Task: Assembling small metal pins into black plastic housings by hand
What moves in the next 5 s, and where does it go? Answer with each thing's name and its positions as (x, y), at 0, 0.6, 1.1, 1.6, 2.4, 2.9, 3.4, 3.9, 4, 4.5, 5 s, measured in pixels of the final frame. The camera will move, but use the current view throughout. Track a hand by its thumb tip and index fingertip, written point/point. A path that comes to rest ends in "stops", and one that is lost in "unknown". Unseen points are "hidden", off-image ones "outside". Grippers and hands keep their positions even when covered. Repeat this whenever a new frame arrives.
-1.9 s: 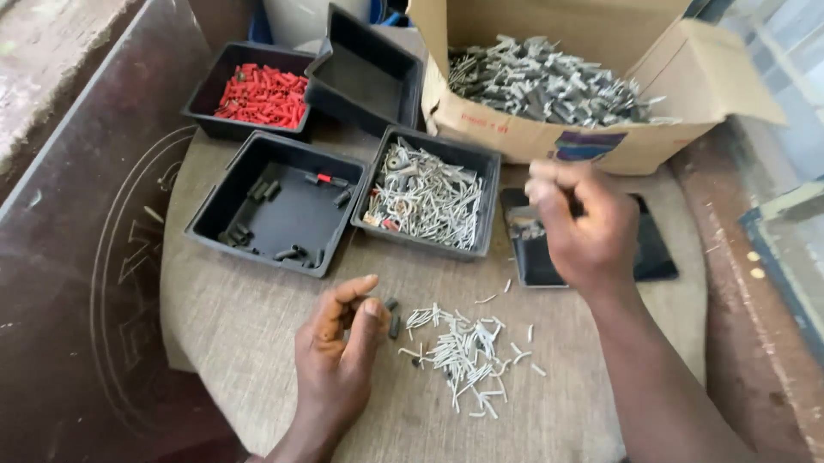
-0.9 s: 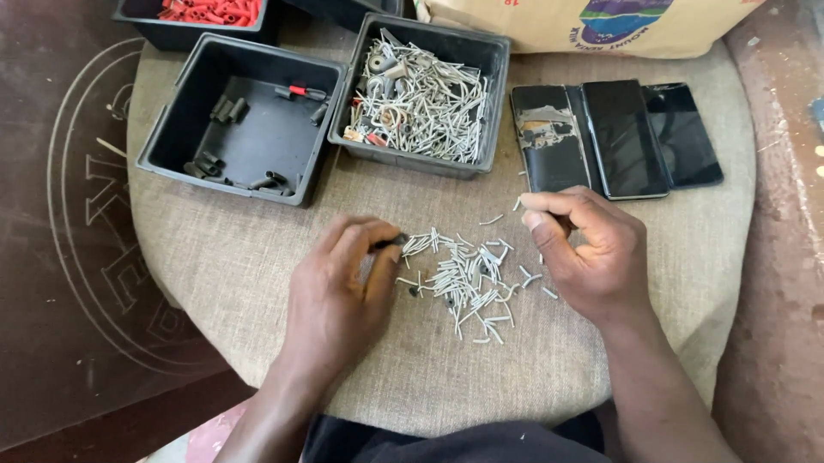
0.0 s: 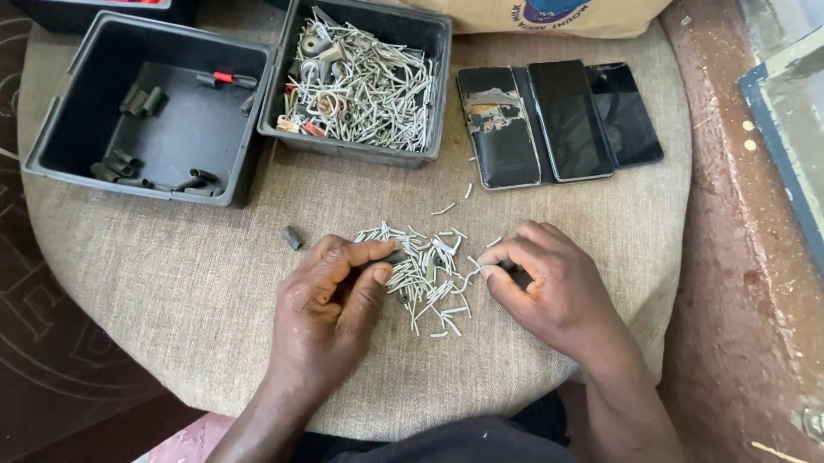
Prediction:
black plastic housing: (390, 257) (350, 245) (299, 238) (303, 240) (332, 246) (314, 247) (309, 247) (302, 258) (301, 258) (311, 255) (310, 256)
flat metal pin: hidden hidden hidden hidden (365, 211) (379, 221) (382, 220) hidden hidden hidden hidden
left hand: (385, 275)/(390, 246) (348, 258)/(349, 231) (302, 248)/(300, 217) (307, 249)/(310, 221) (336, 261)/(337, 241) (325, 258)/(342, 233) (321, 250)/(337, 224) (325, 260)/(341, 237) (323, 263)/(339, 237) (331, 262)/(350, 237) (329, 263)/(348, 238)
right hand: (487, 271)/(486, 270) (456, 218)/(444, 192) (374, 233)/(373, 238) (380, 247)/(390, 238) (391, 223)/(385, 223) (399, 217)/(395, 219) (390, 216)/(380, 215) (431, 61)/(388, 47) (426, 62)/(404, 79) (456, 51)/(391, 52) (417, 83)/(389, 74)

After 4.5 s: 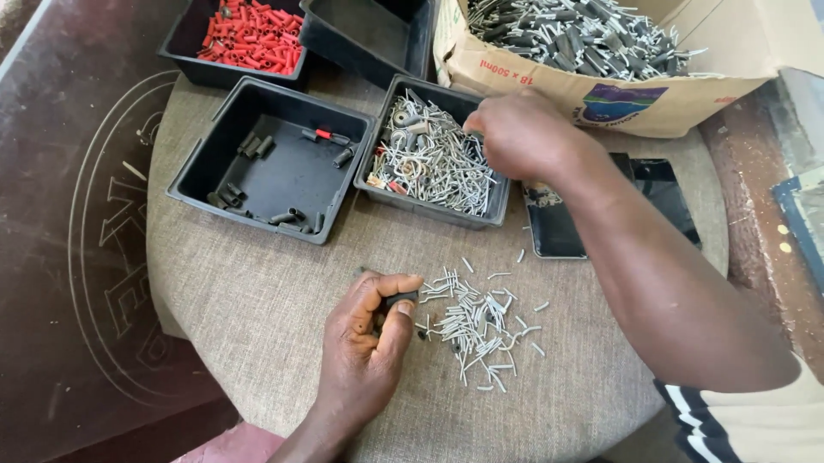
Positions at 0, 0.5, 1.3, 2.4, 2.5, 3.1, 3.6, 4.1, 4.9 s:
bunch of metal pins: hidden hidden (458, 164) (470, 135) (473, 127) (479, 297) (488, 313) (481, 313) hidden
right hand: (525, 137)/(464, 129) (488, 158)/(460, 147) (460, 209)/(459, 163) (457, 153)/(458, 119) (461, 147)/(467, 107) (473, 318)/(458, 279) (509, 339)/(495, 307) (517, 319)/(513, 304) (558, 286)/(550, 270)

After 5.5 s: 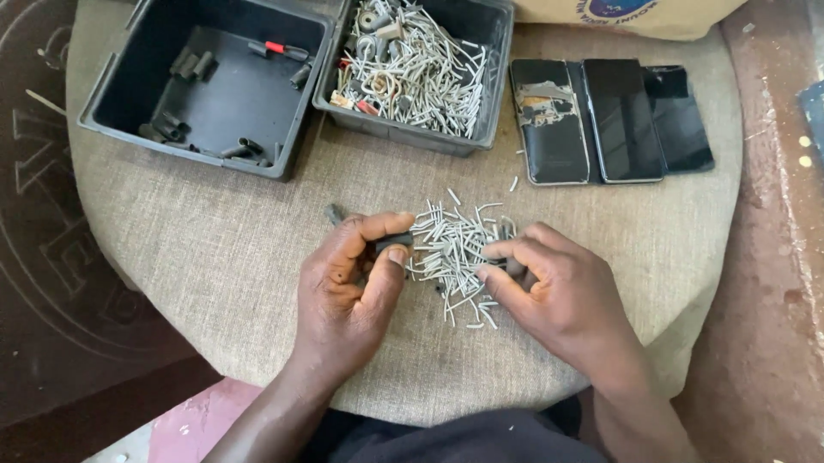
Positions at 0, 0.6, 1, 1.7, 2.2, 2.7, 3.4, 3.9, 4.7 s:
black plastic housing: (395, 240) (400, 240) (401, 239) (413, 241) (419, 248) (427, 256) (412, 239) stops
flat metal pin: hidden hidden hidden (453, 241) (450, 243) (453, 258) (441, 239) stops
left hand: (397, 249)/(410, 220) (407, 251)/(410, 221) (407, 251)/(410, 220) (412, 262)/(422, 227) (421, 263)/(428, 229) (430, 269)/(439, 239) (415, 256)/(420, 225) stops
right hand: (482, 275)/(484, 258) (476, 260)/(475, 250) (453, 272)/(459, 254) (479, 261)/(469, 236) (473, 256)/(459, 234) (452, 274)/(451, 231) (471, 254)/(459, 225) (496, 230)/(482, 218) (504, 235)/(495, 232)

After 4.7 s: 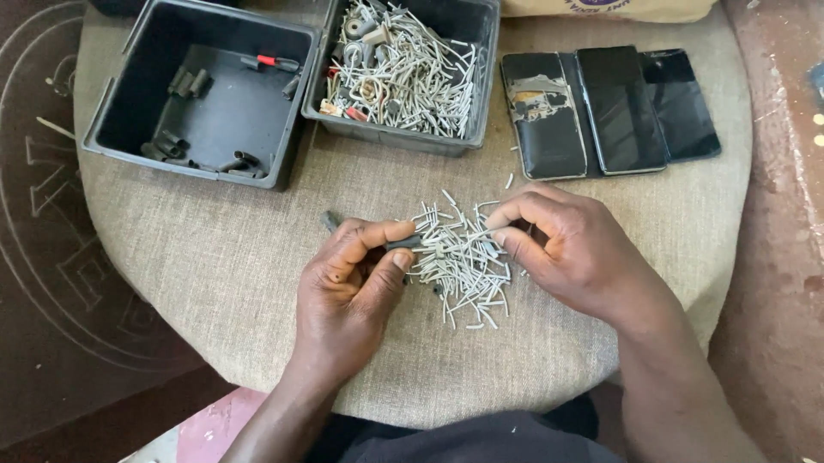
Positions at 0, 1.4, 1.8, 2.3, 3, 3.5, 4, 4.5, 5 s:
black plastic housing: (404, 242) (410, 249) (411, 253) (407, 251) (408, 251) (415, 255) (422, 255) (425, 256) (436, 265)
small metal pin: (482, 234) (436, 246) (439, 247) (433, 249) (431, 248) hidden hidden hidden hidden
left hand: (406, 256)/(411, 226) (412, 261)/(416, 232) (413, 266)/(417, 239) (411, 267)/(413, 238) (410, 266)/(411, 239) (416, 269)/(418, 244) (422, 272)/(424, 242) (428, 279)/(422, 235) (417, 282)/(434, 255)
right hand: (497, 233)/(490, 230) (459, 255)/(440, 243) (456, 253)/(442, 237) (454, 257)/(433, 240) (456, 254)/(440, 248) (448, 258)/(434, 244) (452, 258)/(444, 240) (451, 261)/(442, 241) (460, 268)/(444, 243)

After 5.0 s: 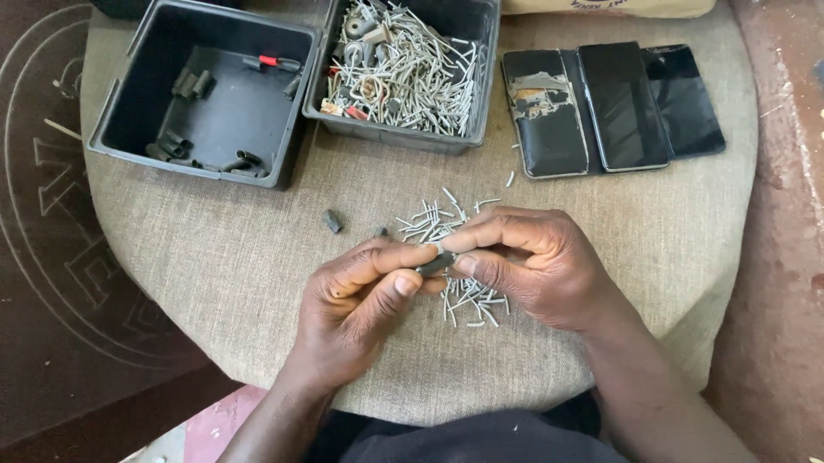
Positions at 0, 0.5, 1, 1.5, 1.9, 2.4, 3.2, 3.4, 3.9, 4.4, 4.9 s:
black plastic housing: (435, 264) (435, 256) (425, 251) (421, 253) (425, 254) (426, 253) (431, 257) (428, 253) (428, 253) (431, 260) (436, 261)
small metal pin: hidden hidden hidden (502, 251) (456, 265) (457, 256) (463, 256) (459, 257) (450, 252) (456, 258) hidden
left hand: (416, 281)/(433, 254) (411, 271)/(432, 242) (412, 268)/(423, 236) (409, 266)/(421, 233) (413, 267)/(421, 234) (414, 269)/(420, 236) (415, 270)/(426, 241) (413, 268)/(421, 237) (414, 270)/(420, 238) (418, 279)/(424, 247) (422, 278)/(429, 249)
right hand: (459, 267)/(444, 241) (458, 255)/(447, 229) (522, 259)/(521, 236) (522, 269)/(525, 269) (489, 279)/(468, 259) (486, 262)/(464, 247) (492, 259)/(472, 251) (489, 263)/(471, 252) (475, 263)/(455, 245) (479, 268)/(463, 246) (467, 265)/(443, 245)

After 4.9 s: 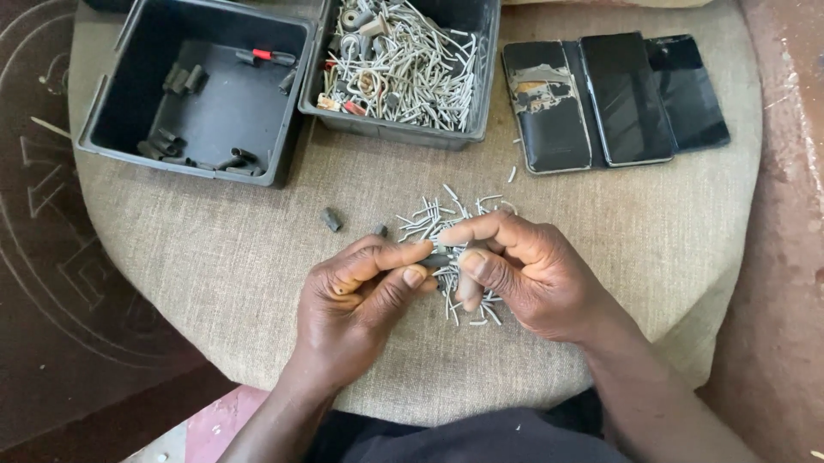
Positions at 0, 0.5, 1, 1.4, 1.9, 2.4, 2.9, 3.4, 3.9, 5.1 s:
black plastic housing: (435, 260) (436, 260) (428, 255) (433, 262) (435, 262) (431, 258) (427, 255) (495, 140) outside hidden
black plastic housing: (331, 220) (331, 220) (331, 220) (331, 220) (331, 220) (331, 220) (331, 220) (331, 220) (331, 220) (368, 225)
left hand: (422, 277)/(428, 247) (423, 277)/(432, 250) (414, 273)/(421, 237) (418, 279)/(426, 244) (422, 280)/(430, 250) (418, 274)/(428, 245) (413, 269)/(426, 236) (401, 266)/(400, 207) (379, 249)/(385, 217) (370, 236)/(368, 213)
right hand: (467, 263)/(443, 243) (463, 257)/(436, 249) (459, 270)/(451, 249) (455, 273)/(461, 266) (452, 274)/(462, 259) (469, 270)/(463, 247) (459, 281)/(458, 226) (512, 161)/(509, 137) outside (556, 194)/(554, 178)

